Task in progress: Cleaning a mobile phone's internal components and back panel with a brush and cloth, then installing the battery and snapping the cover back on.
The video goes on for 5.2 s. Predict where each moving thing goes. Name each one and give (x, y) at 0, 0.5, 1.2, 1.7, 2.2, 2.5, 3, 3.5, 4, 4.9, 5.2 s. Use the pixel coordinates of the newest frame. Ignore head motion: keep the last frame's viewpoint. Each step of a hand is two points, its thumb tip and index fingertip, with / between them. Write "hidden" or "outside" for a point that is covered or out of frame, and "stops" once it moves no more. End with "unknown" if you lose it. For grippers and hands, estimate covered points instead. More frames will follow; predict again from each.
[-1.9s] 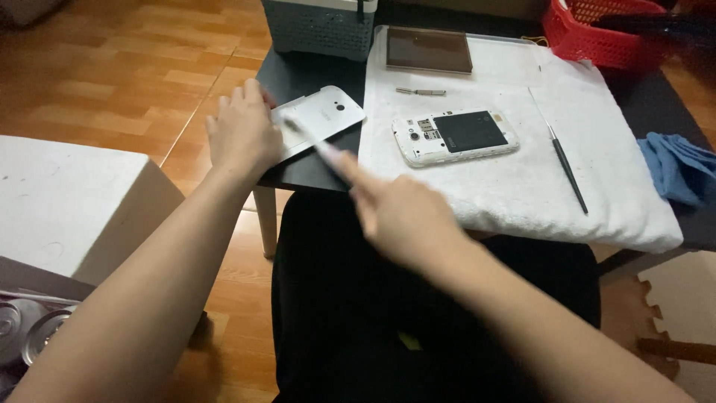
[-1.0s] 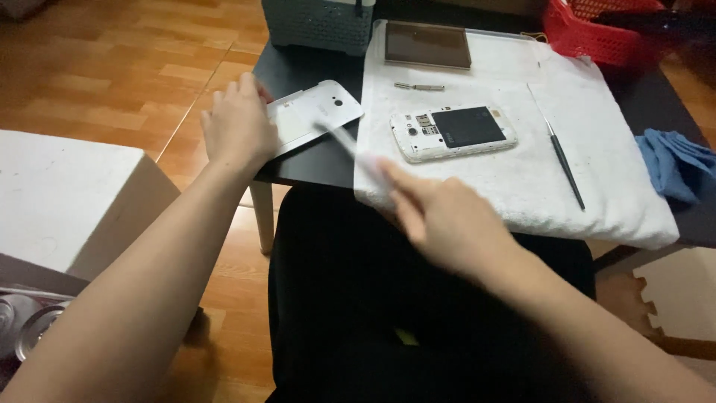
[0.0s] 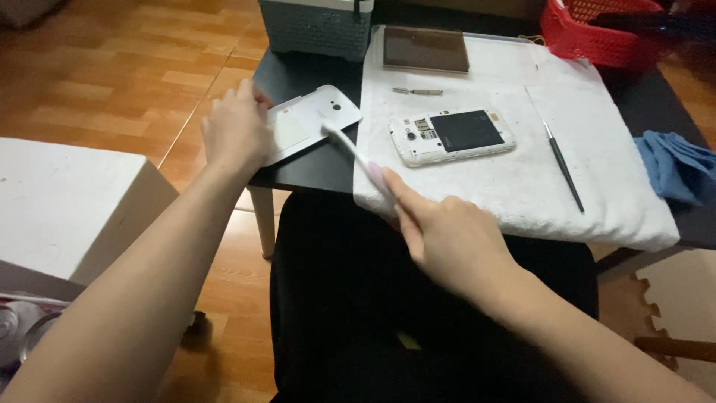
white and pink toothbrush: (375, 175) (311, 192) (313, 167) (307, 167) (317, 143) (330, 144) (322, 180) (344, 187) (321, 171) (345, 192) (355, 193)
left hand: (254, 116)/(264, 110) (266, 114)/(263, 114) (271, 118)/(265, 120) (290, 113)/(256, 118) (284, 116)/(265, 123) (285, 115)/(263, 126) (289, 116)/(252, 128) stops
right hand: (400, 215)/(382, 171) (345, 239)/(311, 187) (339, 193)/(324, 159) (336, 202)/(319, 164) (351, 176)/(318, 138) (360, 178)/(339, 146) (361, 218)/(330, 180) (376, 229)/(340, 180) (354, 211)/(322, 167) (386, 238)/(349, 191) (390, 235)/(360, 196)

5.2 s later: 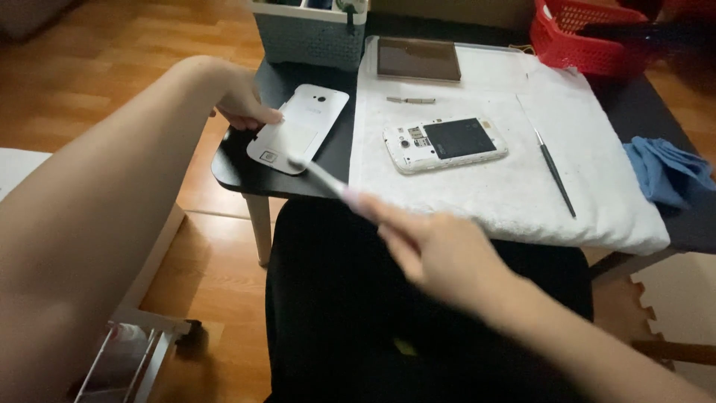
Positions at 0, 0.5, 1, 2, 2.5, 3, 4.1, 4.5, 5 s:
white and pink toothbrush: (351, 198) (317, 188) (658, 94) outside stops
left hand: (285, 122)/(252, 131) (286, 121)/(254, 131) (270, 105)/(254, 131) (565, 98)/(549, 97) (511, 100)/(492, 103) (501, 102)/(481, 105) (489, 82)/(496, 106) (484, 92)/(465, 107) (487, 104)/(470, 123)
right hand: (387, 240)/(356, 201) (352, 224)/(327, 185) (664, 97)/(634, 93) (537, 100)/(575, 60) (494, 104)/(512, 69) (484, 107)/(500, 85) (473, 90)/(481, 82) (469, 102)/(479, 90) (470, 109)/(486, 91)

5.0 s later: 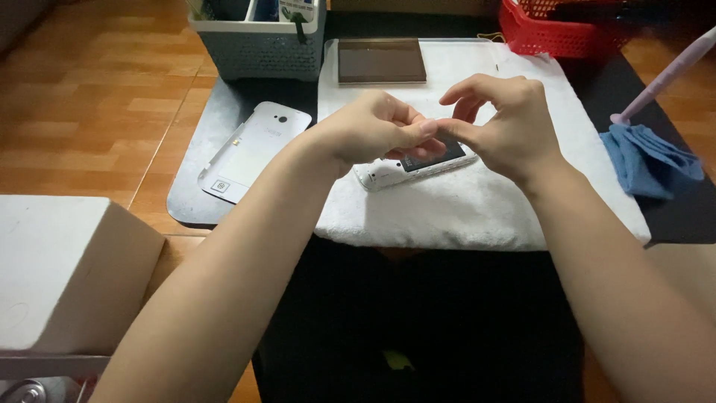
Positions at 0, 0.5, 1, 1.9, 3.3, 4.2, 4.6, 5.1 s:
white phone back cover: (254, 150) (254, 150) (254, 150) (254, 150) (254, 150) (254, 150) (254, 150) (276, 142)
left hand: (443, 126)/(428, 145) (435, 112)/(433, 123) (444, 136)/(438, 142) (453, 94)/(456, 108) (442, 112)/(431, 117) (436, 116)/(454, 102) (376, 100)/(395, 109) (304, 144)/(272, 97)
right hand: (430, 126)/(444, 108) (428, 120)/(446, 113) (433, 128)/(446, 110) (429, 108)/(437, 112) (439, 105)/(430, 107) (436, 112)/(415, 103) (436, 137)/(420, 103) (443, 161)/(436, 168)

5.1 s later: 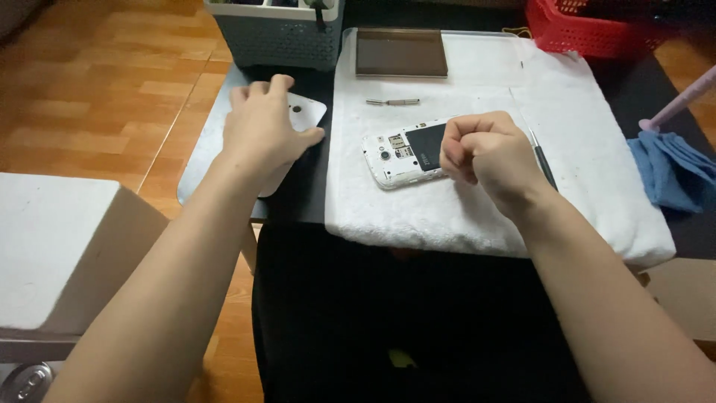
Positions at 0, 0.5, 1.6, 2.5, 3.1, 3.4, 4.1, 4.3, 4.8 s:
white phone back cover: (289, 132) (300, 83) (434, 142) (435, 152) (432, 151) (427, 156) (431, 163) stops
left hand: (317, 135)/(286, 85) (323, 54)/outside (341, 142)/(363, 126) (372, 148)/(370, 135) (372, 149)/(373, 140) (372, 149)/(370, 146) (379, 160)/(372, 141) (385, 167)/(372, 140) (422, 167)/(393, 140)
right hand: (462, 160)/(455, 167) (438, 138)/(415, 150) (479, 122)/(486, 96) (468, 126)/(488, 117) (479, 122)/(494, 111) (464, 141)/(486, 118) (396, 133)/(396, 111) (393, 134)/(394, 108) (397, 119)/(419, 80)

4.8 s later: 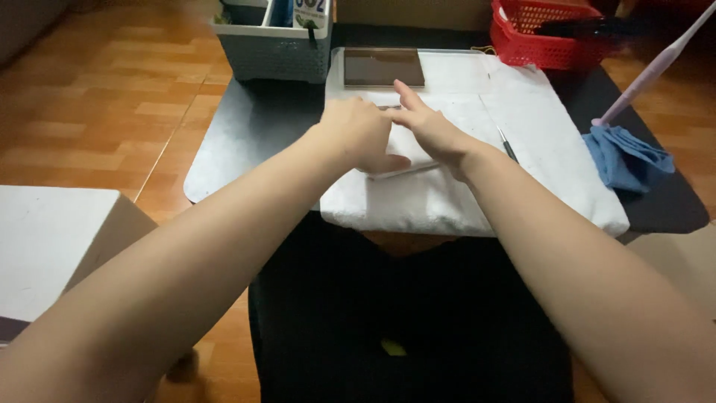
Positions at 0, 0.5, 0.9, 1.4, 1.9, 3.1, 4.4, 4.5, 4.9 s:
white and pink toothbrush: (654, 68) (654, 68) (654, 68) (654, 68) (654, 68) (660, 96) (451, 169) (449, 178) (401, 179)
white phone back cover: (412, 151) (417, 146) (416, 147) (414, 148) (423, 142) (408, 153) stops
left hand: (404, 161)/(378, 139) (420, 168)/(400, 144) (425, 154)/(413, 143) (440, 152)/(428, 122) (427, 168)/(406, 127) (400, 178)/(383, 131) (396, 177)/(370, 110) stops
right hand: (380, 113)/(398, 83) (420, 125)/(416, 121) (428, 137)/(429, 119) (444, 142)/(436, 110) (439, 143)/(444, 112) (637, 101)/(639, 102) (475, 186)/(462, 161) (462, 197)/(451, 168) (423, 216)/(395, 171)

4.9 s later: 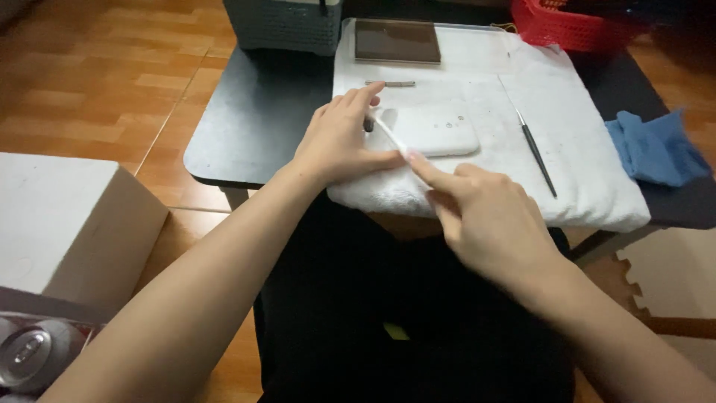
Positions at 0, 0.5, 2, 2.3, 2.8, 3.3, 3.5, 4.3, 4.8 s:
white and pink toothbrush: (415, 160) (417, 165) (458, 194) (455, 197) (443, 167) (460, 151) (475, 152) (449, 201) (474, 209)
left hand: (404, 157)/(384, 85) (386, 167)/(379, 94) (365, 114)/(372, 96) (368, 122)/(374, 98) (360, 119)/(375, 101) (365, 121)/(379, 98) (365, 127)/(380, 112) stops
right hand: (434, 202)/(407, 153) (439, 205)/(413, 164) (475, 232)/(459, 190) (474, 240)/(455, 198) (459, 206)/(437, 168) (476, 189)/(455, 152) (488, 185)/(469, 153) (463, 244)/(448, 203) (487, 253)/(474, 208)

